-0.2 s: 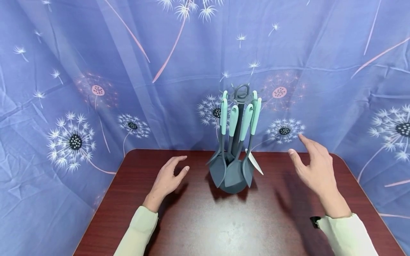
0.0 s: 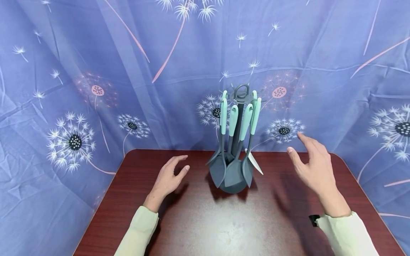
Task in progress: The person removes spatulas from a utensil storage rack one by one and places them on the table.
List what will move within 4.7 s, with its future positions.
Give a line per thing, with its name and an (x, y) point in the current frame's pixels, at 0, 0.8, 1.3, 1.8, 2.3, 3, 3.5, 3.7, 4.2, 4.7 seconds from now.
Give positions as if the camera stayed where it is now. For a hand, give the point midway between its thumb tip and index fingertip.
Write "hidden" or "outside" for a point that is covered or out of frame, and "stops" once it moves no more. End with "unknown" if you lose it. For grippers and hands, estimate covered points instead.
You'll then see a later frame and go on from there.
left hand: (191, 161) (198, 159) (202, 156) (204, 154) (207, 151) (212, 147) (214, 144) (215, 142) (217, 139) (220, 136)
right hand: (295, 140) (290, 129) (287, 122) (282, 118) (276, 113) (271, 106) (268, 101) (266, 100) (264, 98) (261, 97)

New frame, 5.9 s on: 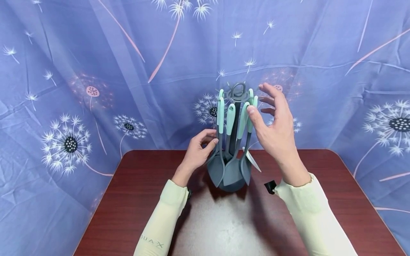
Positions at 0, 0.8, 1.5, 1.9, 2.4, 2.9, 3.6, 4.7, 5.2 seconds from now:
gray spatula with mint handle: (217, 132) (216, 131) (213, 130) (210, 129) (207, 131) (204, 133) (200, 140) (200, 157) (200, 166)
left hand: (220, 136) (219, 135) (217, 134) (214, 133) (211, 135) (208, 137) (203, 144) (203, 159) (204, 167)

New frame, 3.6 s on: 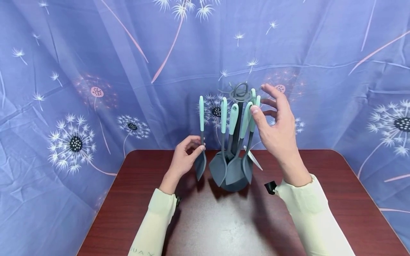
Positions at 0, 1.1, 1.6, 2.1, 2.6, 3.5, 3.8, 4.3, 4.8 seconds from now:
gray spatula with mint handle: (202, 140) (202, 157) (203, 166) (202, 175) (202, 180) (202, 189) (202, 190) (202, 192) (202, 194)
left hand: (206, 144) (205, 159) (206, 166) (205, 174) (205, 179) (205, 188) (205, 189) (205, 191) (204, 193)

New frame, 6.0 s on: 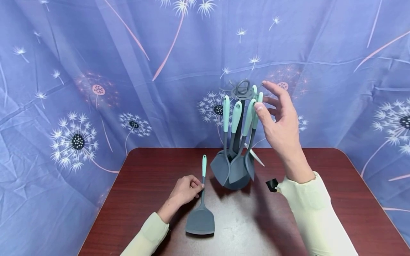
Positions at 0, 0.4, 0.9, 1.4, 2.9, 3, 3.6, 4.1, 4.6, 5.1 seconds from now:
left hand: (204, 186) (208, 175) (213, 163) (219, 152) (229, 142) stops

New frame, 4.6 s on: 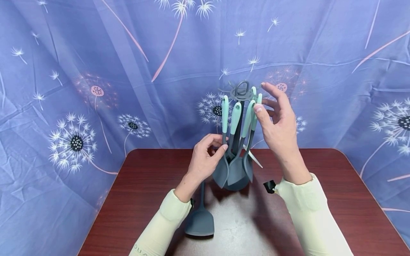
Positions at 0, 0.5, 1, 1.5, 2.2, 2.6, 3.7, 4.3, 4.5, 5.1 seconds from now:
gray spatula with mint handle: (224, 142) (224, 141) (222, 142) (221, 142) (214, 143) (210, 143) (197, 148) (190, 152) (188, 154) (183, 160)
left hand: (230, 142) (229, 142) (228, 142) (226, 142) (220, 143) (216, 144) (202, 149) (195, 152) (192, 154) (187, 159)

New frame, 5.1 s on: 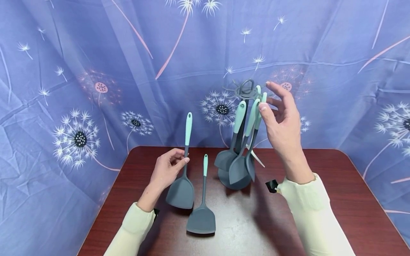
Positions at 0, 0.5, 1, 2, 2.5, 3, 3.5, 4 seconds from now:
gray spatula with mint handle: (186, 159) (183, 166) (181, 172) (180, 183) (181, 186) (180, 188) stops
left hand: (190, 157) (187, 163) (185, 169) (185, 179) (186, 181) (185, 183) stops

